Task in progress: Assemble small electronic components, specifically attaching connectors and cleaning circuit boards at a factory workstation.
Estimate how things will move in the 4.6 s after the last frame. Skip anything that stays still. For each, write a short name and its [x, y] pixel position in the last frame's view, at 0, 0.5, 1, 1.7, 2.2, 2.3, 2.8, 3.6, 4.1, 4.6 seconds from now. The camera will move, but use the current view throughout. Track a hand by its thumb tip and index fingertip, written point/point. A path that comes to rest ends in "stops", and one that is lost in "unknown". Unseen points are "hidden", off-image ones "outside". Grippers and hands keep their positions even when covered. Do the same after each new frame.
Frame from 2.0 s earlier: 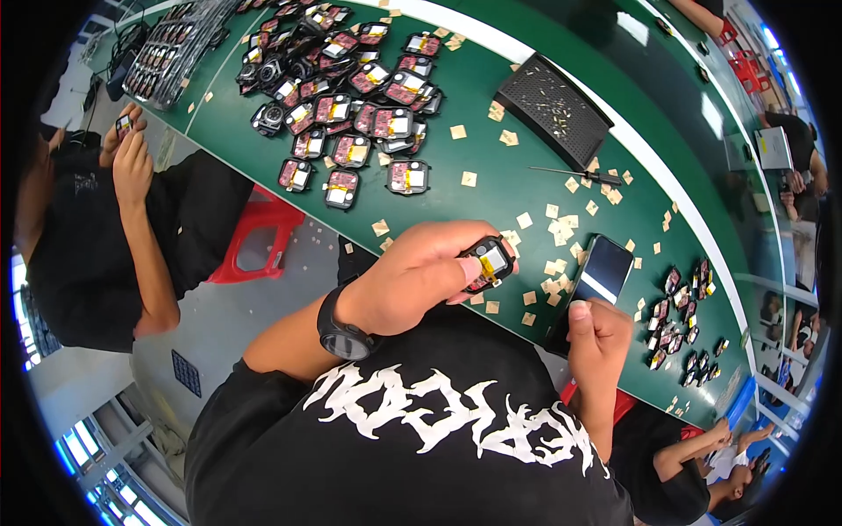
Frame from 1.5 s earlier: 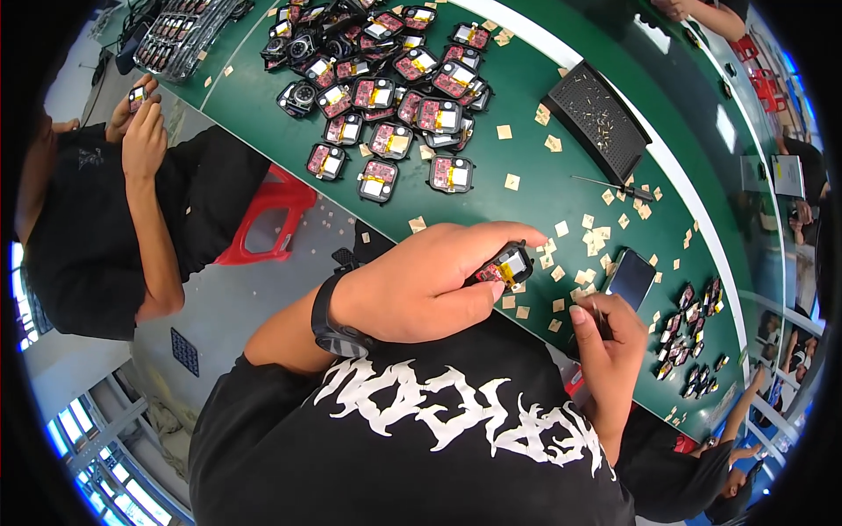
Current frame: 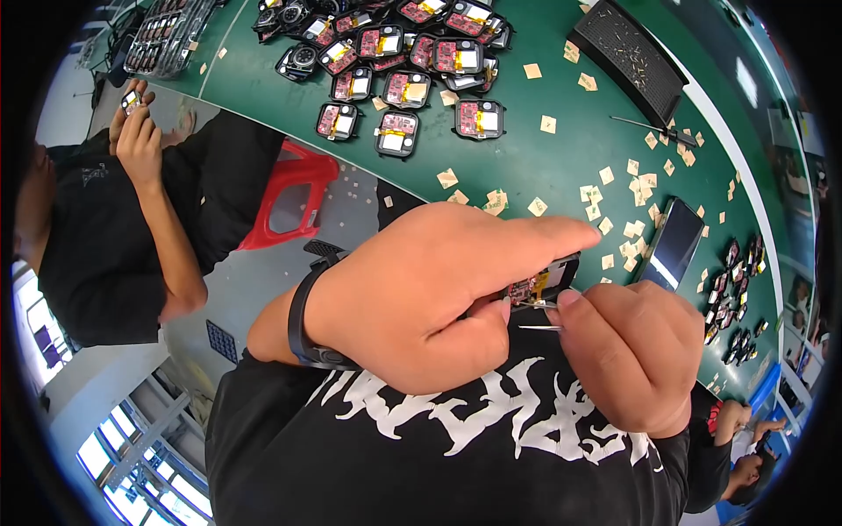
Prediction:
metal tweezers: [550, 320] [549, 323] [616, 269] [752, 253] [700, 298] [678, 314] [669, 303] [656, 269] [667, 303] [661, 300]
black smartwatch case with battery: [542, 280] [538, 289] [495, 220] [214, 77] [241, 59] stops
black smartwatch case with battery: hidden hidden hidden [753, 248] [732, 263] [683, 274] [644, 229] [643, 238] [657, 252] [647, 248]
left hand: [466, 311]/[575, 234] [475, 301]/[584, 251] [490, 239]/[520, 197] [222, 75]/[218, 71] [562, 192]/[567, 140] [644, 270]/[656, 218] [642, 241]/[650, 206] [644, 243]/[644, 218] [646, 259]/[659, 234] [642, 239]/[648, 221]
right hand: [576, 316]/[580, 295] [574, 316]/[573, 308] [612, 285]/[620, 268] [749, 252]/[763, 242] [715, 263]/[741, 237] [658, 290]/[700, 254] [669, 287]/[665, 278] [656, 277]/[661, 281] [655, 288]/[662, 295] [650, 291]/[659, 299]

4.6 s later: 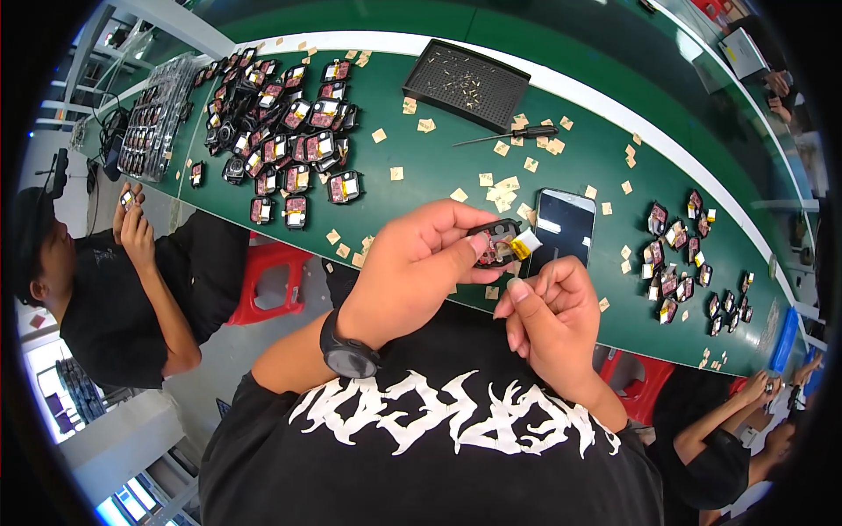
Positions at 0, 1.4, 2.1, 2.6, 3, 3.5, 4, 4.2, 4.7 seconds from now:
metal tweezers: [539, 289] [571, 271] [552, 282] [550, 282] [548, 272] [553, 269] [529, 265] [526, 246] [526, 185]
black smartwatch case with battery: [495, 245] [489, 265] [500, 255] [493, 262] [490, 274] [481, 277] [457, 256] [449, 251] [445, 194]
left hand: [479, 238]/[493, 221] [488, 259]/[502, 246] [494, 266]/[505, 250] [485, 276]/[500, 252] [488, 277]/[504, 257] [480, 283]/[487, 287] [457, 269]/[467, 260] [443, 262]/[462, 260] [436, 214]/[446, 212]
right hand: [519, 284]/[538, 289] [551, 277]/[564, 262] [519, 270]/[523, 265] [513, 272]/[520, 268] [508, 271]/[516, 264] [508, 280]/[516, 269] [488, 268]/[500, 258] [486, 255]/[495, 248] [492, 199]/[494, 204]

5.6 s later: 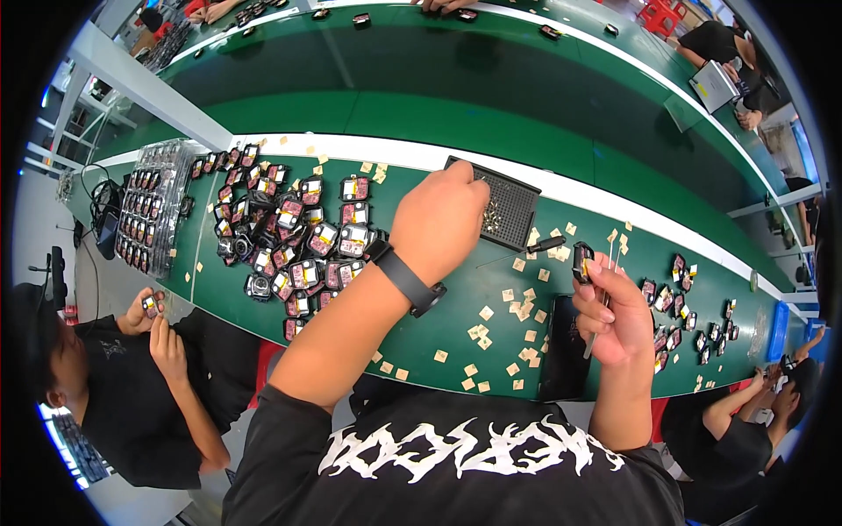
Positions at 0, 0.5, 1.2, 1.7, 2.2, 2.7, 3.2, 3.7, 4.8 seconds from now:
metal tweezers: [606, 287] [547, 319] hidden hidden hidden hidden [565, 359] [582, 343] [548, 344]
black smartwatch case with battery: [581, 263] [455, 299] [197, 273] [218, 285] stops
black smartwatch case with battery: hidden hidden [681, 312] [650, 298] [635, 284] [541, 324] [525, 325] [507, 306] [510, 329]
left hand: [482, 206]/[477, 200] [444, 307]/[451, 285] [200, 264]/[192, 266] outside/[472, 492] [581, 390]/[648, 299] [541, 325]/[552, 289] [518, 329]/[530, 297] [497, 306]/[504, 284] [499, 341]/[510, 314]
right hand: [594, 262]/[597, 270] [556, 314]/[553, 300] [668, 320]/[680, 313] [638, 312]/[656, 282] [638, 309]/[648, 287] [586, 339]/[590, 316] [548, 359]/[559, 352] [574, 310]/[562, 315] [526, 341]/[540, 331]

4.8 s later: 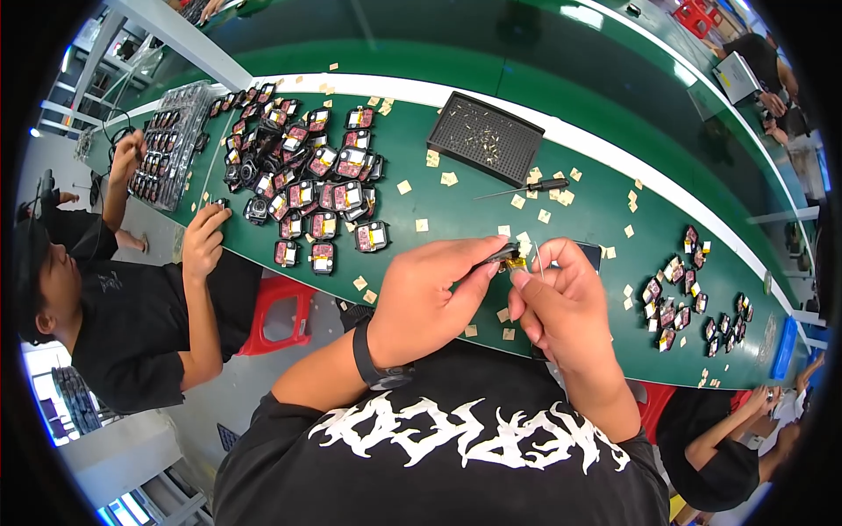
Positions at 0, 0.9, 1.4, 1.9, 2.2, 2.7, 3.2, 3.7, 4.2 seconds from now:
metal tweezers: [542, 283] [537, 298] [526, 299] [546, 299] [546, 293] [539, 278] [547, 295] [556, 283] [565, 296]
black smartwatch case with battery: [500, 256] [490, 270] [489, 273] [488, 276] [489, 277] [493, 278] [499, 275] [502, 286] [504, 296]
left hand: [487, 269]/[500, 239] [485, 280]/[496, 254] [480, 281]/[489, 257] [483, 282]/[495, 255] [485, 284]/[494, 259] [491, 285]/[499, 266] [493, 289]/[503, 267] [491, 302]/[508, 271] [477, 314]/[510, 267]
right hand: [518, 275]/[534, 267] [519, 298]/[537, 293] [514, 298]/[533, 294] [515, 310]/[535, 284] [509, 302]/[522, 275] [516, 293]/[522, 289] [510, 289]/[514, 285] [510, 291]/[518, 280] [521, 299]/[523, 289]

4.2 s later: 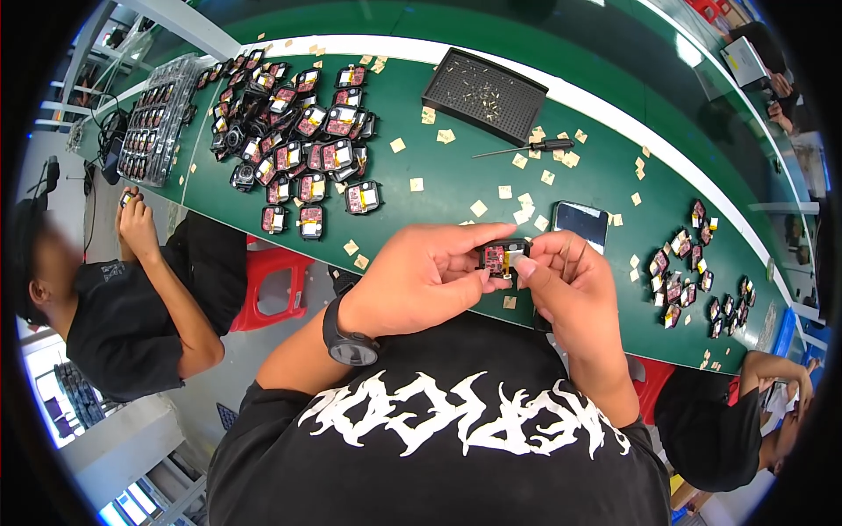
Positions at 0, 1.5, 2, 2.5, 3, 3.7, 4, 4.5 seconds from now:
metal tweezers: [571, 262] hidden hidden hidden hidden [598, 329] [580, 330] [587, 311]
black smartwatch case with battery: [505, 260] [704, 331] [716, 327] stops
black smartwatch case with battery: hidden [656, 276] [656, 276] [656, 276] [644, 316] [539, 271] [532, 257] [544, 270]
left hand: [476, 279]/[511, 228] [458, 239]/[463, 228] [461, 244]/[462, 232] [452, 237]/[453, 222] [574, 311]/[577, 260] [561, 281]/[565, 252] [551, 269]/[555, 244] [543, 278]/[555, 257]
right hand: [524, 264]/[526, 253] [711, 342]/[709, 340] [729, 340]/[728, 341] [732, 319]/[749, 313] [662, 340]/[679, 313] [603, 298]/[590, 332] [582, 314]/[579, 312] [573, 295]/[579, 291]

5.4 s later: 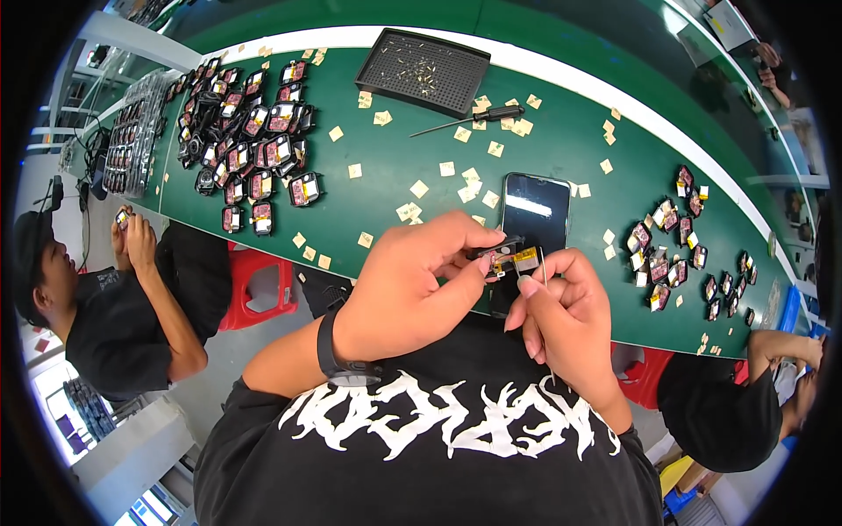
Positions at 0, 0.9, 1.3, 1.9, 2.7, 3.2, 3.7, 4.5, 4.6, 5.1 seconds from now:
metal tweezers: [543, 296] [563, 306] [562, 277] [562, 278] [563, 274] [563, 271] [612, 297] [734, 317] [734, 309] [728, 268]
black smartwatch case with battery: [499, 256] [490, 265] [498, 251] [509, 252] [501, 261] [498, 262] [360, 196] hidden hidden hidden
left hand: [476, 263]/[491, 243] [483, 269]/[492, 250] [490, 262]/[503, 233] [494, 270]/[511, 237] [498, 250]/[502, 249] [483, 267]/[501, 238] [341, 215]/[331, 178] [169, 169]/[167, 178] [175, 162]/[170, 173] [589, 320]/[650, 258]
right hand: [527, 281]/[536, 280] [515, 324]/[535, 290] [516, 280]/[523, 262] [521, 262]/[519, 258] [524, 279]/[520, 252] [529, 276]/[521, 253] [628, 266]/[618, 256] [763, 294]/[750, 288] [761, 287]/[742, 290] [733, 248]/[719, 260]

